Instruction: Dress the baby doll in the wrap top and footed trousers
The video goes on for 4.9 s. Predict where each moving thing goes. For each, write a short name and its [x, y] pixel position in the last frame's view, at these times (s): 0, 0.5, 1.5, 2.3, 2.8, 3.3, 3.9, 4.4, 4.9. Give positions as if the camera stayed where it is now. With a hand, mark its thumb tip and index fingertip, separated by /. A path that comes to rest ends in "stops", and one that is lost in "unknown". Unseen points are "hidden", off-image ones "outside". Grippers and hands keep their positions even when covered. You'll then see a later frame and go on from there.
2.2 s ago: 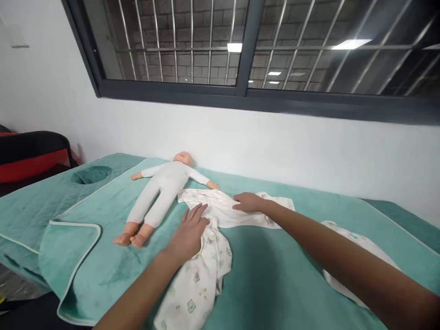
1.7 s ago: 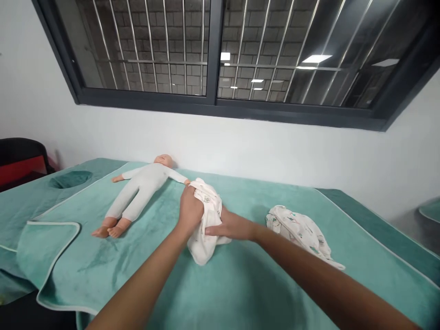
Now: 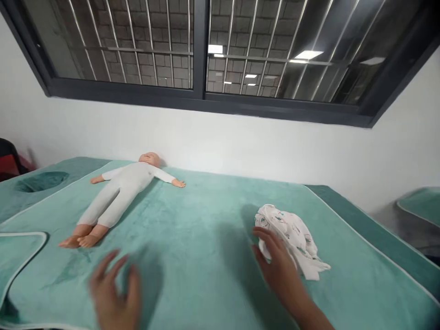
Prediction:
white printed wrap top: [287, 231] [282, 237] [242, 165] [189, 237] [191, 238] [214, 252] [205, 263] [205, 254] [202, 231]
left hand: [149, 256]/[150, 243] [217, 234]/[222, 233] [193, 225]/[203, 216] [190, 222]/[192, 214] [184, 267]/[184, 241] [157, 250]/[174, 237] [138, 260]/[153, 224] [100, 242]/[119, 215] [158, 206]/[158, 198]
right hand: [253, 245]/[249, 233] [287, 219]/[291, 225] [206, 230]/[199, 221] [264, 239]/[257, 224] [212, 248]/[210, 249] [252, 234]/[258, 242] [261, 235]/[242, 222] [273, 227]/[259, 222] [240, 200]/[233, 194]

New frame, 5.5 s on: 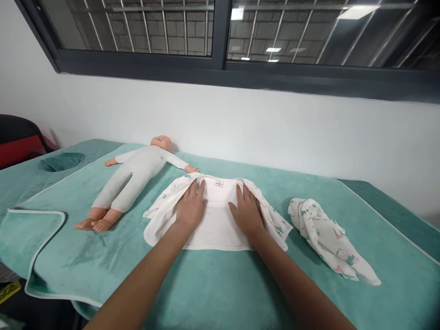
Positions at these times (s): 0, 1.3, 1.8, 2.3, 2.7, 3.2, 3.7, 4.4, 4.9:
white printed wrap top: [217, 215] [219, 200] [216, 198] [218, 198] [219, 198] [217, 200] stops
left hand: [204, 199]/[203, 182] [215, 185]/[209, 176] [253, 225]/[251, 208] [257, 219]/[255, 218] [251, 215]/[250, 218] stops
right hand: [232, 202]/[237, 187] [234, 188]/[231, 180] [267, 196]/[269, 201] [280, 183]/[277, 181] [282, 183]/[283, 182] [279, 188]/[280, 188] [279, 184]/[280, 176] [255, 191]/[249, 186] [271, 182]/[274, 185]

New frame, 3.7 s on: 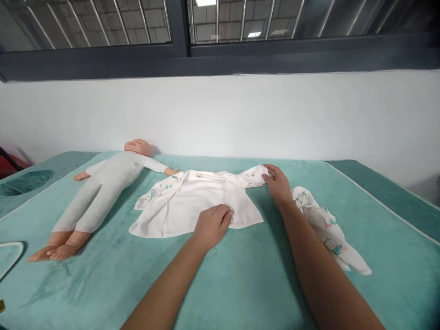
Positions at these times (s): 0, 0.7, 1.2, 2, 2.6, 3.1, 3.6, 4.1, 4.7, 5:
left hand: [230, 212]/[231, 218] [231, 212]/[231, 218] [230, 212]/[231, 219] [230, 212]/[231, 218] [230, 212]/[231, 219] [230, 212]/[231, 219] [204, 207]/[207, 208] [157, 204]/[158, 205] [146, 200]/[149, 193] [128, 193]/[139, 184]
right hand: [262, 176]/[263, 167] [239, 186]/[232, 181] [255, 174]/[260, 177] [261, 179]/[260, 169] [265, 173]/[264, 168] [261, 175]/[257, 167] [242, 176]/[240, 171] [168, 186]/[171, 190] [172, 183]/[175, 179] [169, 188]/[171, 182]

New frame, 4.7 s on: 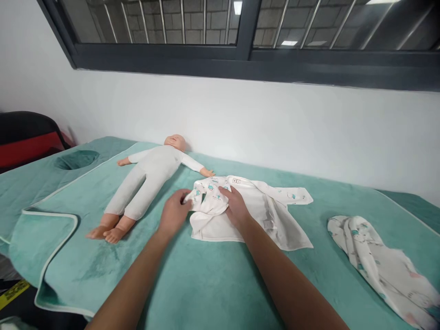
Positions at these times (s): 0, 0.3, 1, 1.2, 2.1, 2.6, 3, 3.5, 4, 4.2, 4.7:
left hand: [187, 199]/[190, 192] [172, 189]/[181, 181] [205, 228]/[208, 210] [200, 223]/[202, 225] [183, 213]/[183, 224] [208, 250]/[225, 243] [209, 240]/[217, 237] [213, 246]/[215, 249] [230, 200]/[231, 197] [228, 191]/[228, 187] [231, 190]/[232, 187]
right hand: [219, 187]/[219, 183] [217, 192]/[215, 185] [226, 185]/[226, 176] [227, 182]/[226, 172] [224, 192]/[225, 181] [250, 241]/[247, 223] [296, 245]/[282, 240] [304, 251]/[295, 252] [254, 202]/[256, 194] [254, 191]/[250, 186] [238, 192]/[234, 184]

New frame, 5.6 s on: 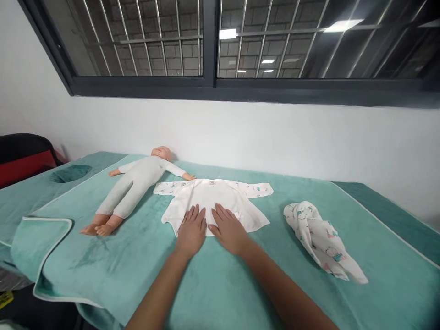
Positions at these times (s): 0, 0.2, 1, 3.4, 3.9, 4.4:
baby doll: [144, 175] [144, 175] [144, 175] [144, 172] [147, 166] [212, 193]
left hand: [203, 219]/[204, 209] [202, 229]/[204, 217] [196, 242]/[201, 234] [124, 180]/[133, 186] [127, 183]/[140, 185] [203, 216]/[208, 211]
right hand: [210, 225]/[211, 210] [231, 237]/[228, 221] [250, 232]/[245, 233] [156, 154]/[158, 159] [160, 143]/[156, 148] unknown

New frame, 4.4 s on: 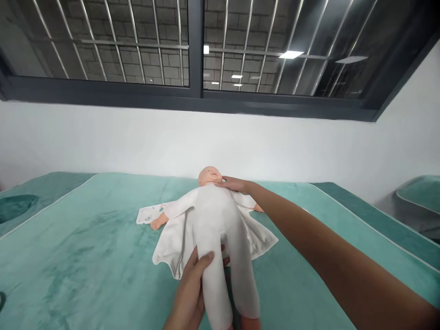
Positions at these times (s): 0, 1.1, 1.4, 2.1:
left hand: [213, 250]/[213, 238] [186, 215]/[189, 205] [175, 210]/[174, 211] [173, 207]/[171, 204]

